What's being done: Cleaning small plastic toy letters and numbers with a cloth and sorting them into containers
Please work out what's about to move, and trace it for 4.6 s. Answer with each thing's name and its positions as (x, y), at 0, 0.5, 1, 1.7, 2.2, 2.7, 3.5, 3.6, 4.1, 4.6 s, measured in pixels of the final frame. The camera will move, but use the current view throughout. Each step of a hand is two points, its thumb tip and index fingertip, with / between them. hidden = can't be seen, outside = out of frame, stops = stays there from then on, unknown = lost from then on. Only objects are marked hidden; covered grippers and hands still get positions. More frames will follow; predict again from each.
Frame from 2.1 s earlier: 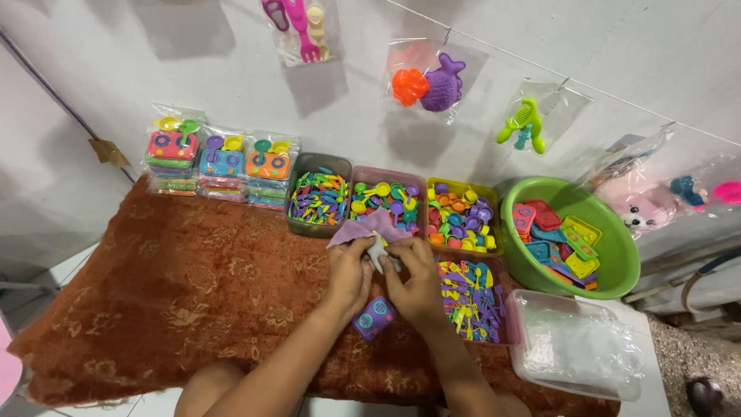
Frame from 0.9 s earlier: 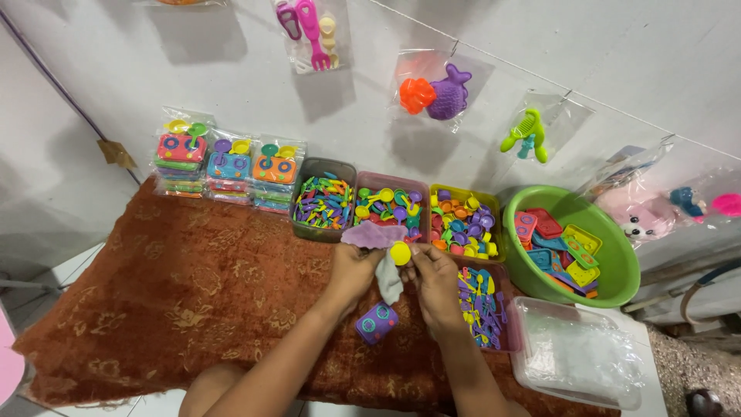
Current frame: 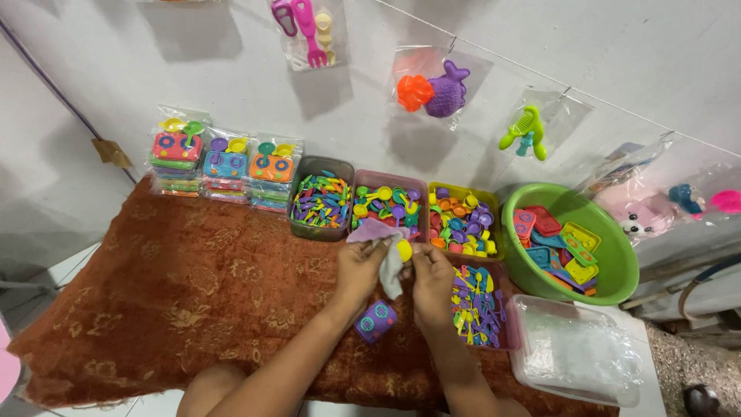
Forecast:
purple and grey cloth: (383, 251) (380, 238) (383, 238) (384, 246) (377, 246) (373, 244) (357, 231) (342, 223) (324, 213) (323, 210)
small yellow toy pot: (404, 249) (399, 240) (405, 241) (405, 242) (398, 252) (393, 248) (431, 236) (425, 240) (348, 290) (341, 294)
left hand: (390, 242)/(390, 239) (381, 240)/(383, 248) (386, 240)/(388, 243) (398, 251)/(399, 248) (391, 242)/(384, 234) (382, 242)/(378, 234) (339, 236)/(339, 222) (321, 232)/(323, 214) (294, 218)/(299, 202) (284, 191)/(300, 188)
right hand: (416, 248)/(408, 248) (404, 249)/(409, 235) (407, 247)/(421, 237) (402, 260)/(408, 233) (398, 263)/(400, 244) (388, 261)/(398, 243) (439, 241)/(435, 218) (434, 246)/(432, 228) (352, 299)/(352, 288) (420, 217)/(418, 213)

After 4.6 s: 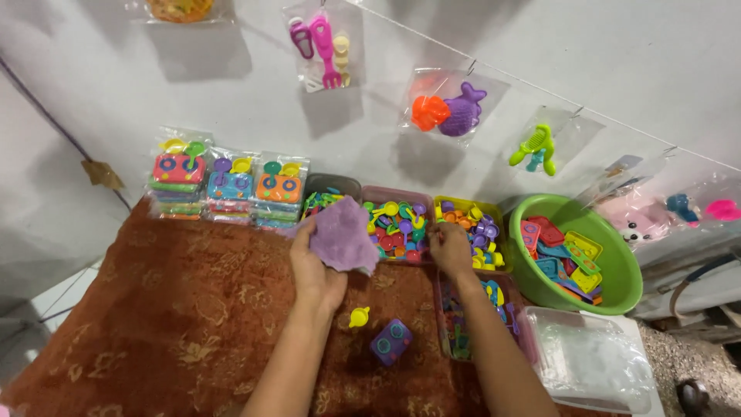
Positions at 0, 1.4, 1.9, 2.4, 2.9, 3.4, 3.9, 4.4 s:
purple and grey cloth: (344, 235) (376, 253) (395, 263) (396, 267) (404, 270) (406, 274) (411, 267) (399, 258)
small teal toy frying pan: hidden (412, 230) (402, 263) (410, 261) (410, 270) (410, 278) (424, 276) (411, 262)
left hand: (306, 218)/(318, 214) (356, 231)/(364, 231) (361, 250)/(382, 253) (377, 249)/(390, 249) (413, 273)/(407, 256) (401, 285)/(412, 282) (412, 274)/(413, 271) (361, 226)/(395, 239)
right hand: (429, 236)/(427, 233) (423, 243)/(419, 230) (410, 284)/(403, 264) (415, 274)/(417, 269) (412, 284)/(413, 281) (413, 286)/(413, 283) (423, 280)/(421, 276) (421, 278)/(419, 276)

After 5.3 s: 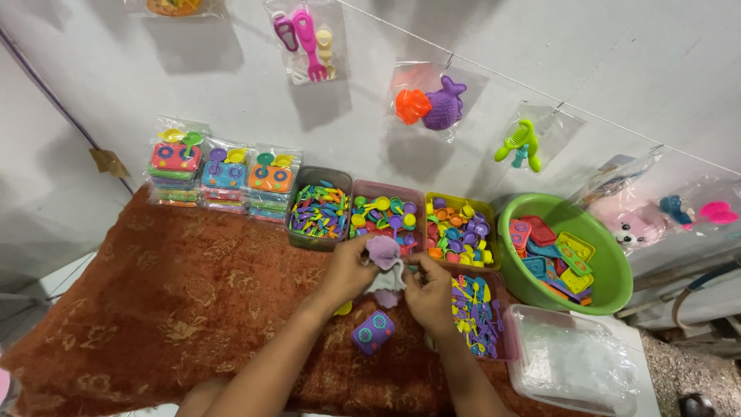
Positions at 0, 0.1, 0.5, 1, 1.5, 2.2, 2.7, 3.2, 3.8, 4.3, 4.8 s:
left hand: (390, 264)/(388, 254) (389, 261)/(385, 264) (380, 266)/(392, 263) (371, 268)/(381, 267) (380, 274)/(390, 270) (380, 272)/(392, 271) (379, 276)/(382, 277) (382, 266)/(384, 265) (366, 259)/(382, 247) (370, 267)/(394, 247) (371, 259)/(383, 241)
right hand: (405, 271)/(398, 268) (408, 270)/(402, 266) (398, 274)/(394, 272) (398, 271)/(394, 269) (403, 274)/(397, 270) (406, 276)/(400, 266) (404, 272)/(397, 264) (403, 262)/(398, 266) (385, 278)/(384, 290) (396, 271)/(389, 273) (384, 287)/(384, 299)

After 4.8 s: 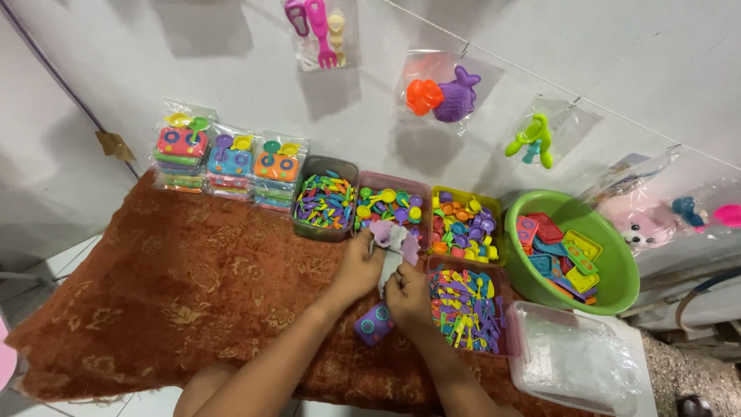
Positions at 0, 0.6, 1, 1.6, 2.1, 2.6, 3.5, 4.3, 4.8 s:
left hand: (379, 251)/(392, 232) (380, 247)/(395, 228) (389, 238)/(390, 233) (388, 252)/(389, 227) (382, 256)/(384, 220) (380, 248)/(386, 222) (384, 245)/(394, 226) (391, 242)/(386, 251) (387, 245)/(395, 239)
right hand: (391, 279)/(391, 291) (396, 276)/(399, 293) (397, 272)/(397, 287) (389, 282)/(381, 278) (386, 282)/(378, 280) (388, 277)/(382, 285) (400, 268)/(386, 285) (392, 279)/(390, 295) (425, 253)/(415, 266)

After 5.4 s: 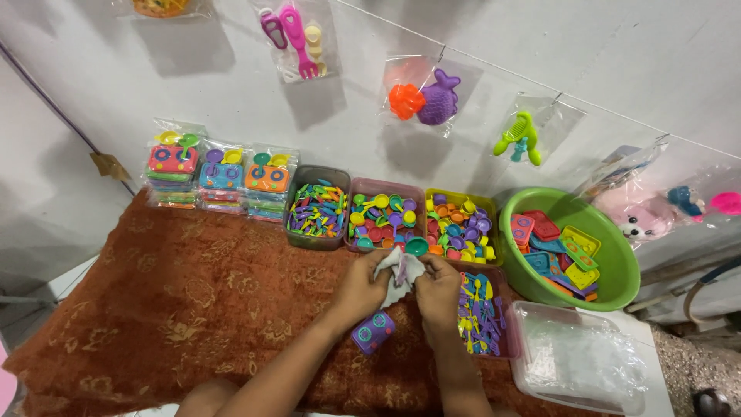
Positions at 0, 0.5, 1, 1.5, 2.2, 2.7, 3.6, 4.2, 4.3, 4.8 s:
purple and grey cloth: (398, 271) (394, 262) (390, 254) (377, 246) (372, 252) (379, 256) (391, 264) (381, 268) (378, 270) (378, 279)
small teal toy frying pan: (416, 247) (421, 246) (455, 241) (390, 247) (392, 247) (391, 248) (397, 246) (393, 254) stops
left hand: (387, 272)/(402, 261) (400, 270)/(407, 255) (383, 250)/(390, 246) (363, 243)/(377, 229) (365, 243)/(379, 240) (374, 242)/(379, 238) (390, 263)/(390, 238) (395, 257)/(392, 243) (397, 258)/(391, 248) (384, 258)/(388, 248)
right hand: (411, 264)/(411, 259) (417, 258)/(418, 257) (444, 249)/(443, 247) (397, 266)/(394, 263) (401, 263)/(397, 261) (399, 264)/(395, 264) (406, 263)/(401, 262) (398, 269)/(394, 270) (399, 270)/(395, 272) (397, 272)/(393, 276)

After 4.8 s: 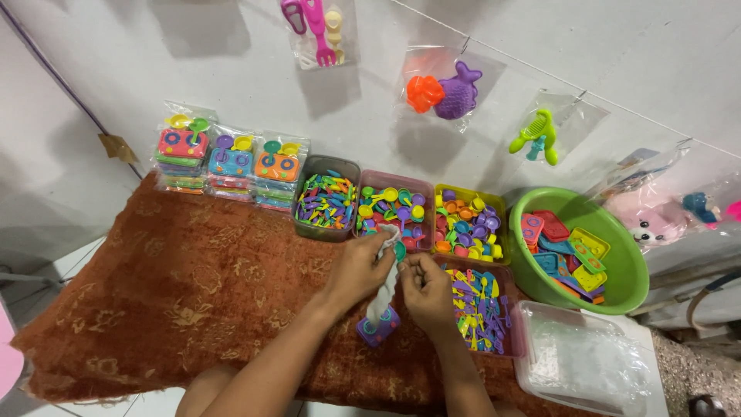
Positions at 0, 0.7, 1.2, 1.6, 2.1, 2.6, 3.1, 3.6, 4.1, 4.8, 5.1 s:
purple and grey cloth: (384, 273) (388, 277) (392, 280) (394, 275) (393, 249) (393, 263) (385, 267) (383, 280) (387, 266) (392, 262) (402, 268)
left hand: (392, 253)/(395, 243) (389, 252)/(402, 243) (386, 269)/(399, 261) (392, 266)/(402, 256) (388, 255)/(393, 242) (386, 266)/(396, 246) (387, 263)/(398, 249) (385, 256)/(397, 244) (395, 257)/(401, 243) (401, 242)/(401, 248) (416, 255)/(407, 260)
right hand: (403, 267)/(399, 271) (406, 267)/(399, 271) (403, 270)/(403, 270) (408, 263)/(408, 263) (397, 267)/(391, 270) (406, 269)/(403, 274) (398, 277)/(398, 282) (398, 270)/(393, 277) (401, 267)/(395, 274) (403, 267)/(404, 277) (426, 251)/(425, 253)

